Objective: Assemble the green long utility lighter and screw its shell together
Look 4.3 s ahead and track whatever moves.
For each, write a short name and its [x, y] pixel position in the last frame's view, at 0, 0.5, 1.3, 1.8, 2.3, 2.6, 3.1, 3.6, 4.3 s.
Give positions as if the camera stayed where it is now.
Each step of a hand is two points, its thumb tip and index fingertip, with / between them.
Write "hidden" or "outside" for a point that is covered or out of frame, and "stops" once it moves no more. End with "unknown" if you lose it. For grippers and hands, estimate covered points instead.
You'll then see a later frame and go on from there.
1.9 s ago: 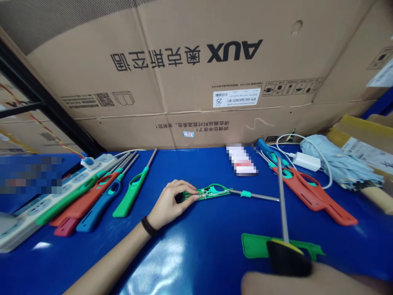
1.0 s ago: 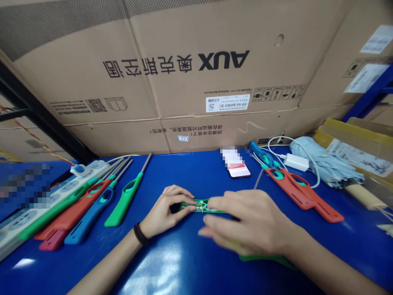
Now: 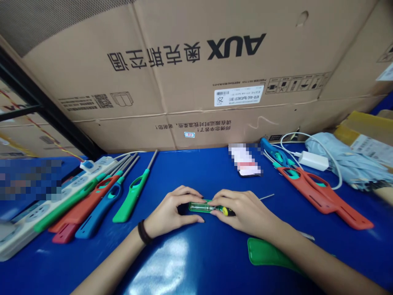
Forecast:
green long utility lighter body: [208, 207] [209, 211] [214, 211] [223, 209] [226, 207] [230, 205] [225, 205] [222, 206] [229, 205]
green lighter shell cover: [272, 256] [272, 256] [272, 256] [272, 256] [272, 256] [299, 257] [252, 219] [230, 227] [227, 209]
black and yellow screwdriver: [229, 211] [230, 214] [236, 205] [253, 197] [249, 234] [261, 224] [257, 228] [243, 213] [247, 200]
left hand: [204, 220]/[207, 204] [203, 228]/[210, 210] [205, 211]/[207, 206] [203, 209]/[206, 205] [199, 204]/[205, 197] [198, 201]/[203, 198] [205, 233]/[206, 202] [203, 227]/[212, 224] [216, 226]/[219, 195]
right hand: [215, 211]/[208, 207] [216, 216]/[210, 210] [219, 211]/[222, 207] [232, 215]/[239, 205] [252, 256]/[253, 249] [269, 264]/[257, 231] [237, 225]/[240, 225] [219, 261]/[212, 220] [234, 215]/[228, 196]

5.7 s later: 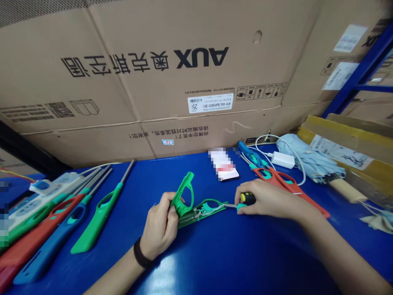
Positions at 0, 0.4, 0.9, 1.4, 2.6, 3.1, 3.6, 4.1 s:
green lighter shell cover: [181, 199] [172, 189] [193, 214] [188, 224] [191, 200] [202, 225] [198, 222] [198, 216]
black and yellow screwdriver: [247, 198] [245, 197] [243, 193] [245, 196] [240, 201] stops
left hand: [173, 205]/[182, 206] [164, 190]/[169, 179] [193, 209]/[187, 212] [195, 219]/[184, 223] [189, 204]/[194, 195] [208, 232]/[213, 201] [205, 231]/[207, 208] [204, 224]/[205, 201]
right hand: [239, 211]/[239, 207] [240, 209]/[237, 205] [235, 205]/[233, 200] [234, 204]/[228, 203] [238, 204]/[233, 208] [236, 205]/[234, 210] stops

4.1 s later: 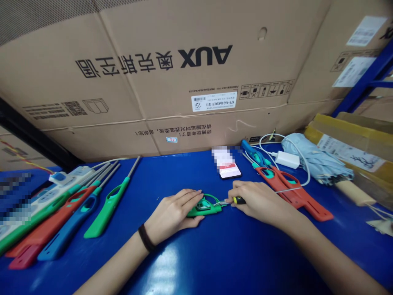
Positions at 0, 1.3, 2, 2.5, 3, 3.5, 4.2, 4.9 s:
green lighter shell cover: [198, 210] [202, 202] [205, 205] [204, 195] [203, 201] stops
black and yellow screwdriver: [239, 200] [238, 198] [233, 200] [237, 196] [235, 205] [236, 211] [237, 207] [238, 204]
left hand: [204, 218]/[207, 197] [212, 208]/[215, 199] [207, 208]/[213, 201] [201, 204]/[202, 190] [204, 214]/[206, 196] [201, 213]/[207, 203] [197, 209]/[202, 195] [201, 213]/[204, 201]
right hand: [238, 203]/[235, 208] [231, 206]/[228, 202] [224, 206]/[223, 203] [226, 198]/[222, 196] [220, 203]/[215, 198] [222, 205]/[219, 204] [220, 205]/[218, 202] [223, 206]/[220, 204]

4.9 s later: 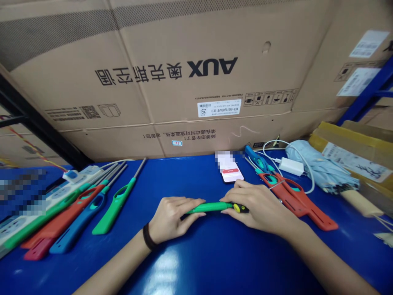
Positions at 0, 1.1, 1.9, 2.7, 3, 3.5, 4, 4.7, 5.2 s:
green long utility lighter body: [215, 208] [215, 206] [214, 202] [210, 201] [210, 202] [211, 205] [211, 207] [210, 203] [206, 206]
green lighter shell cover: [208, 206] [206, 205] [206, 203] [199, 201] [198, 200] [200, 203] [201, 206] [197, 203] [194, 208]
black and yellow screwdriver: [241, 208] [245, 203] [247, 205] [251, 203] [247, 206] [245, 209] [241, 213] [238, 207] [230, 222]
left hand: [204, 215]/[207, 203] [204, 216]/[202, 206] [201, 215]/[200, 204] [190, 203]/[202, 196] [197, 201]/[194, 189] [206, 214]/[191, 204] [206, 218]/[194, 208] [202, 210]/[190, 206] [199, 205]/[183, 214]
right hand: [226, 210]/[222, 207] [231, 216]/[224, 198] [232, 206]/[227, 201] [234, 209]/[230, 201] [232, 208]/[229, 203] [229, 209]/[224, 207] [227, 212]/[224, 214] [225, 211]/[219, 204] [221, 211]/[219, 213]

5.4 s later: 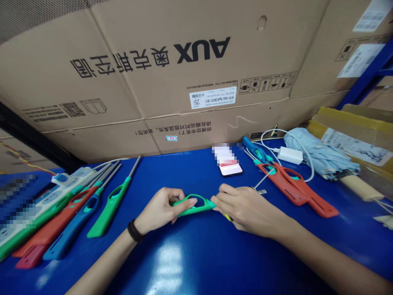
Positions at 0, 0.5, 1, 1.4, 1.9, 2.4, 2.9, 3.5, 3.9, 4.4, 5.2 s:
green long utility lighter body: [200, 205] [209, 200] [211, 202] [210, 208] [196, 215] [196, 215] [196, 215] [192, 213] [193, 212] [221, 231] [209, 231]
green lighter shell cover: [188, 207] [196, 202] [199, 201] [201, 208] [193, 211] [193, 211] [193, 211] [191, 210] [192, 210] [215, 226] [208, 227]
black and yellow screwdriver: [228, 217] [238, 202] [244, 197] [271, 179] [211, 184] [212, 191] [214, 194] [213, 197] [213, 196] [204, 183] [198, 190]
left hand: [198, 201]/[181, 212] [198, 213]/[192, 200] [191, 209]/[193, 204] [194, 224]/[190, 202] [148, 168]/[152, 174] [159, 202]/[157, 202] [171, 194]/[170, 198] [176, 206]/[177, 210] [178, 207]/[180, 209] [200, 236]/[199, 214] [203, 238]/[199, 216]
right hand: [221, 207]/[217, 209] [226, 201]/[221, 200] [232, 202]/[227, 196] [246, 171]/[239, 167] [201, 184]/[198, 171] [199, 192]/[199, 180] [200, 200]/[200, 183] [199, 204]/[198, 184] [199, 204]/[197, 186] [206, 182]/[192, 171] [200, 187]/[185, 177]

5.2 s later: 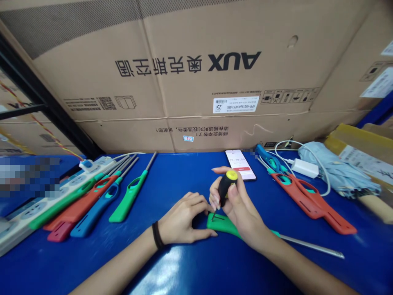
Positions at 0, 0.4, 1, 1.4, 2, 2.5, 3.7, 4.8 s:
green long utility lighter body: [232, 227] [232, 228] [234, 229] [232, 227] [222, 228] [230, 226] [225, 228] [215, 226]
green lighter shell cover: [227, 225] [227, 225] [228, 225] [227, 225] [217, 226] [225, 224] [220, 227] [212, 225]
black and yellow screwdriver: [225, 187] [224, 188] [229, 186] [224, 188] [216, 198] [216, 195] [221, 200] [217, 202]
right hand: [229, 184]/[212, 174] [228, 187]/[213, 174] [232, 185]/[220, 171] [228, 186]/[213, 174] [212, 202]/[211, 188] [223, 190]/[204, 183] [214, 207]/[215, 192] [213, 209]/[212, 193]

